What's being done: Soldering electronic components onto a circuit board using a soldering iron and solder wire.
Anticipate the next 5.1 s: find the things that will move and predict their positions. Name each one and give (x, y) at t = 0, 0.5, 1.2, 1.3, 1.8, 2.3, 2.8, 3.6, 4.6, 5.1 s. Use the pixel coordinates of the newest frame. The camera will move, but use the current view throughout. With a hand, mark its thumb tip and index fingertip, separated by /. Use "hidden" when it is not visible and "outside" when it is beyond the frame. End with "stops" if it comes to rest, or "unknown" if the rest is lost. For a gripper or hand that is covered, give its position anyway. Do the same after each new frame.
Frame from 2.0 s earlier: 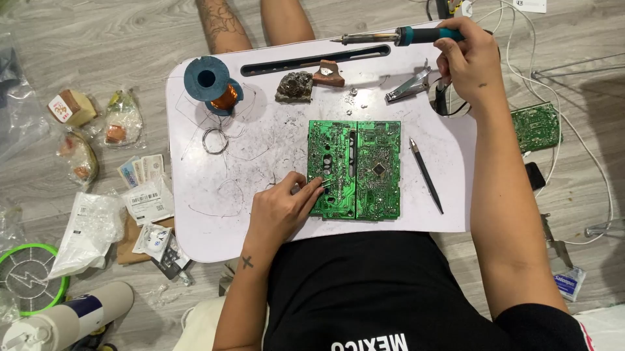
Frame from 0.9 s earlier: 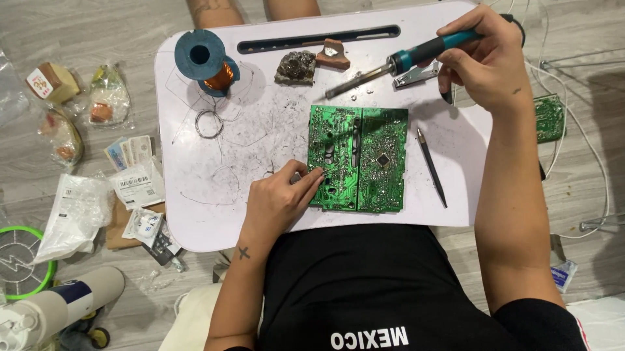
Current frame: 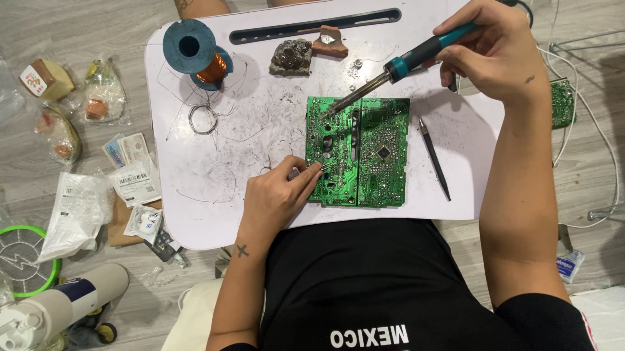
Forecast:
teal soldering iron: (400, 66) (395, 97) (388, 103) (388, 104) (388, 104) (390, 102) (392, 101) (391, 102) (389, 100) (392, 84)
right hand: (436, 56)/(445, 30) (417, 94)/(423, 63) (410, 98)/(414, 70) (411, 98)/(415, 70) (411, 98)/(415, 71) (412, 97)/(418, 69) (415, 97)/(419, 67) (414, 97)/(420, 66) (414, 95)/(418, 66) (413, 79)/(418, 52)

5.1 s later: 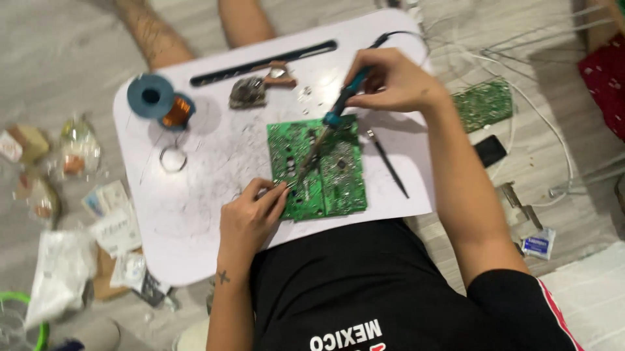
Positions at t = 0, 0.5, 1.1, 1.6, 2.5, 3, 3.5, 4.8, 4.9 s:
teal soldering iron: (336, 114) (331, 87) (338, 54) (330, 64) (331, 108) (329, 121) (326, 118) (325, 124) (325, 124)
right hand: (353, 108)/(351, 86) (349, 84)/(351, 62) (351, 54)/(367, 35) (343, 59)/(359, 43) (338, 87)/(343, 72) (330, 99)/(332, 86) (330, 95)/(335, 83) (328, 111)/(335, 96) (328, 111)/(335, 96)

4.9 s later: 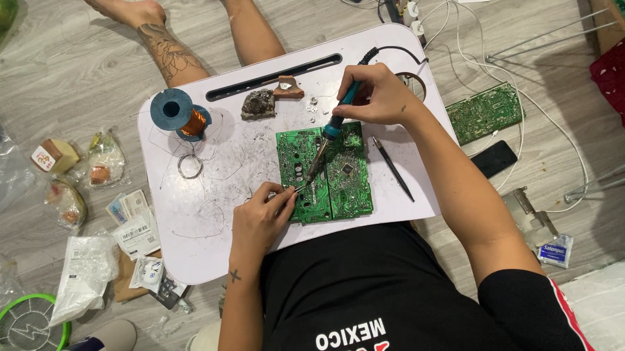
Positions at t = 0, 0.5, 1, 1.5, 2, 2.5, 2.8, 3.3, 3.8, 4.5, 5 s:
teal soldering iron: (334, 128) (334, 127) (336, 126) (336, 125) (337, 125) (337, 124) (335, 120) (334, 102) (335, 79) (343, 65) (341, 67)
right hand: (336, 115)/(343, 102) (337, 114)/(343, 98) (337, 113)/(346, 98) (339, 112)/(347, 98) (340, 111)/(347, 97) (341, 110)/(348, 95) (340, 105)/(346, 92) (342, 87)/(352, 75) (344, 65)/(353, 53) (355, 52)/(368, 44) (352, 55)/(365, 47)

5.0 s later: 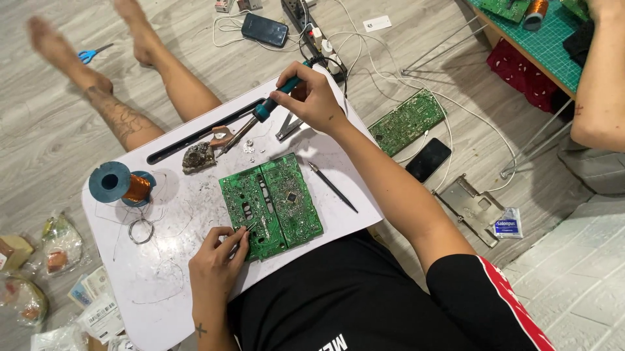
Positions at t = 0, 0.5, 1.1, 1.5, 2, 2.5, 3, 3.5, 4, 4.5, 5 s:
teal soldering iron: (265, 110) (266, 106) (264, 92) (265, 111) (267, 152) (269, 148) (271, 146) (272, 160) (273, 148) (276, 130) (284, 143)
metal tweezers: (235, 233) (238, 232) (236, 232) (238, 231) (239, 230) (239, 230) (233, 232) (223, 228) (230, 228) (241, 231) (224, 227)
left hand: (244, 236)/(242, 230) (245, 236)/(244, 229) (244, 235)/(243, 227) (245, 234)/(244, 227) (245, 233)/(244, 227) (245, 233)/(244, 229) (240, 232)/(239, 225) (230, 226)/(228, 220) (235, 229)/(234, 222) (244, 232)/(244, 227) (232, 227)/(230, 221)
right hand: (272, 98)/(281, 90) (275, 96)/(281, 85) (278, 85)/(288, 74) (274, 100)/(280, 86) (267, 140)/(272, 126) (267, 134)/(273, 122) (272, 131)/(276, 119) (271, 149)/(274, 136) (274, 134)/(276, 123) (279, 111)/(284, 102) (284, 127)/(285, 116)

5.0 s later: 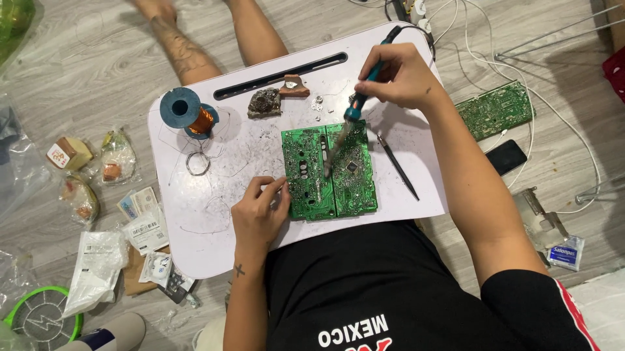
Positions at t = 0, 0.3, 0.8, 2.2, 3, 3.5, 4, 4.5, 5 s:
teal soldering iron: (354, 110) (353, 124) (348, 126) (391, 55) (378, 68) (375, 65) (373, 65) stops
metal tweezers: (275, 184) (275, 183) (276, 183) (271, 191) (256, 120) (260, 125) (263, 125) (269, 127) (271, 120)
left hand: (283, 186)/(282, 179) (282, 184)/(283, 177) (283, 186)/(284, 179) (284, 190)/(275, 191) (263, 120)/(260, 123) (265, 125)/(262, 127) (268, 127)/(265, 129) (275, 126)/(269, 126) (274, 123)/(272, 118)
right hand: (359, 92)/(363, 80) (351, 109)/(355, 98) (349, 112)/(353, 100) (421, 20)/(412, 24) (400, 26)/(397, 40) (396, 26)/(393, 37) (395, 26)/(392, 37) (393, 22)/(388, 40) (393, 20)/(387, 35)

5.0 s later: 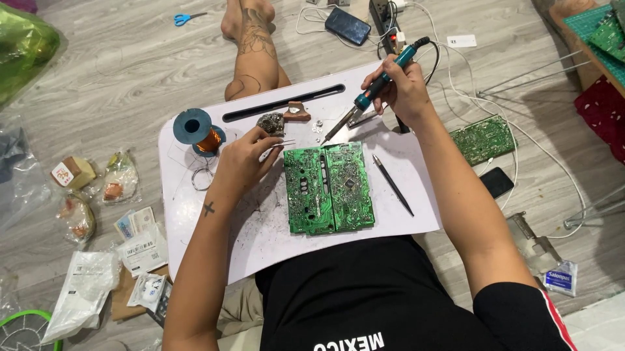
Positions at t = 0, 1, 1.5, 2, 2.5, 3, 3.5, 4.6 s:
metal tweezers: (277, 144) (290, 147) (294, 148) (298, 147) (298, 149) (296, 148) (301, 147) (296, 146)
left hand: (279, 147)/(278, 142) (284, 153)/(283, 149) (290, 150)/(290, 146) (292, 149)/(293, 145) (294, 150)/(294, 148) (293, 150)/(291, 147) (298, 149)/(297, 149) (292, 146)/(290, 145)

